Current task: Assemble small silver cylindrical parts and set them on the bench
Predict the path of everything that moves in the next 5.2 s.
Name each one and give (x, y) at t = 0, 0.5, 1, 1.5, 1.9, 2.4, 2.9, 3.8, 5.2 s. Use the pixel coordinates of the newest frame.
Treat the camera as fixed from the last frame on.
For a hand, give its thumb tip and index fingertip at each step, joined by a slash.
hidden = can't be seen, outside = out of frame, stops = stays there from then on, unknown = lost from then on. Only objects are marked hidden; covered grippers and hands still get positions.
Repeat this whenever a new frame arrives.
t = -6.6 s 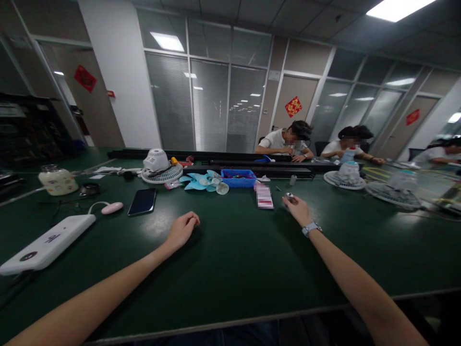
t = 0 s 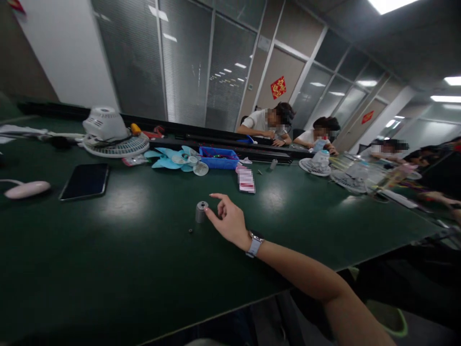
silver metal cylinder: (201, 211) (208, 207) (270, 185) (270, 187) (270, 187) (270, 187) (270, 187) (271, 187) (199, 220)
tiny dark metal part: (191, 231) (191, 231) (191, 231) (191, 231) hidden hidden hidden hidden (191, 219)
right hand: (205, 211)/(210, 197) (206, 211)/(211, 203) (265, 183)/(270, 186) (218, 206)/(220, 189) (192, 236)/(183, 228) (238, 187)/(236, 184) (271, 180)/(271, 180) (260, 181)/(261, 180) (197, 228)/(194, 211)

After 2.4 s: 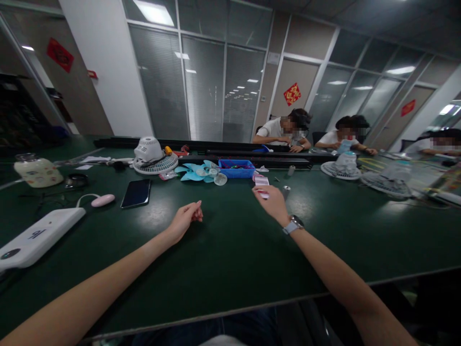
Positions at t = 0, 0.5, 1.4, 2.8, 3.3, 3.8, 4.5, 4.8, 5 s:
silver metal cylinder: (286, 191) (286, 191) (286, 193) (222, 222) (287, 189) (287, 194) stops
tiny dark metal part: hidden hidden hidden (215, 223) (215, 225) (212, 224) (217, 220) (277, 180) (289, 183)
left hand: (203, 202)/(199, 215) (197, 207)/(195, 219) (201, 205)/(205, 210) (214, 225)/(215, 222) (214, 224)/(215, 220) (207, 214)/(209, 213) stops
right hand: (255, 194)/(253, 192) (288, 186)/(289, 187) (276, 188)/(278, 187) (220, 230)/(217, 216) (280, 190)/(283, 186) (278, 192)/(288, 182) (226, 221)/(219, 219) (281, 186)/(277, 182) (291, 186)/(289, 183)

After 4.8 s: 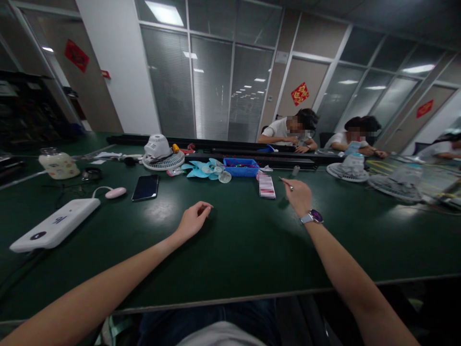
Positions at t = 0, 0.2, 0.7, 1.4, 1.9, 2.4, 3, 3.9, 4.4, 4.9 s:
silver metal cylinder: (290, 191) (290, 191) (290, 191) (284, 189) (225, 216) (223, 218) (279, 188) (295, 195) stops
tiny dark metal part: (281, 179) (293, 183) (292, 184) hidden hidden (220, 203) (219, 218) hidden hidden (268, 186)
left hand: (210, 208)/(212, 208) (211, 208)/(212, 208) (211, 209)/(212, 209) (213, 209)/(214, 208) (222, 215)/(228, 207) (217, 206)/(220, 205) (217, 217)/(218, 213) (204, 204)/(210, 208) stops
right hand: (285, 185)/(281, 181) (295, 186)/(293, 183) (294, 186)/(292, 183) (275, 192)/(278, 187) (220, 226)/(219, 213) (220, 226)/(218, 212) (271, 190)/(274, 186) (220, 233)/(212, 220) (217, 232)/(210, 222) (269, 189)/(267, 186)

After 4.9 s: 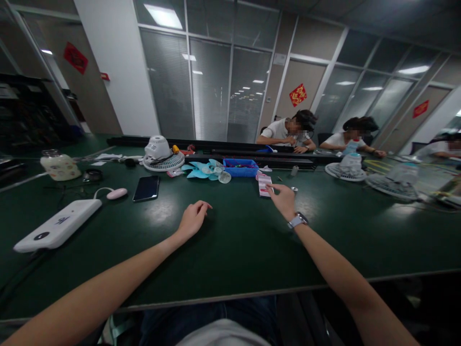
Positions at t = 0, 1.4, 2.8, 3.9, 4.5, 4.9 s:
silver metal cylinder: (294, 192) (294, 192) (226, 215) (293, 191) stops
tiny dark metal part: (267, 185) hidden (217, 209) (216, 218) (227, 209) (235, 202)
left hand: (207, 203)/(211, 209) (208, 205)/(212, 210) (215, 209)/(216, 209) (206, 208)/(213, 210) stops
right hand: (268, 188)/(266, 185) (289, 192)/(295, 187) (224, 225)/(224, 212) (287, 192)/(295, 188) (220, 225)/(211, 220) (239, 206)/(235, 202)

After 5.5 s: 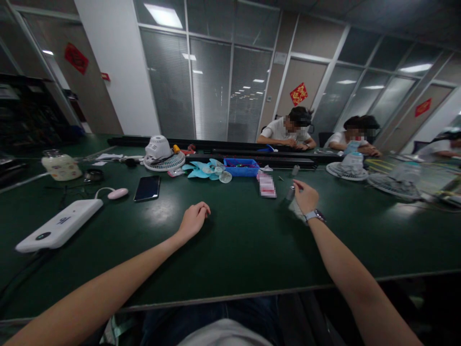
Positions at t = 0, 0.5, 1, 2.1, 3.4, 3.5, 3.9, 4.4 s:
silver metal cylinder: (291, 193) (291, 193) (294, 191) (225, 216) (287, 194) (291, 193) stops
tiny dark metal part: (294, 182) (294, 181) hidden (223, 202) (216, 217) (216, 217) (219, 217) (224, 215)
left hand: (204, 209)/(209, 215) (205, 209)/(210, 215) (206, 209)/(210, 215) (220, 204)/(223, 203) (206, 206)/(211, 206) stops
right hand: (296, 185)/(294, 181) (296, 185)/(295, 181) (287, 190)/(294, 184) (221, 227)/(222, 202) (278, 189)/(286, 178) (261, 194)/(263, 183) (220, 235)/(210, 225) (231, 216)/(224, 215)

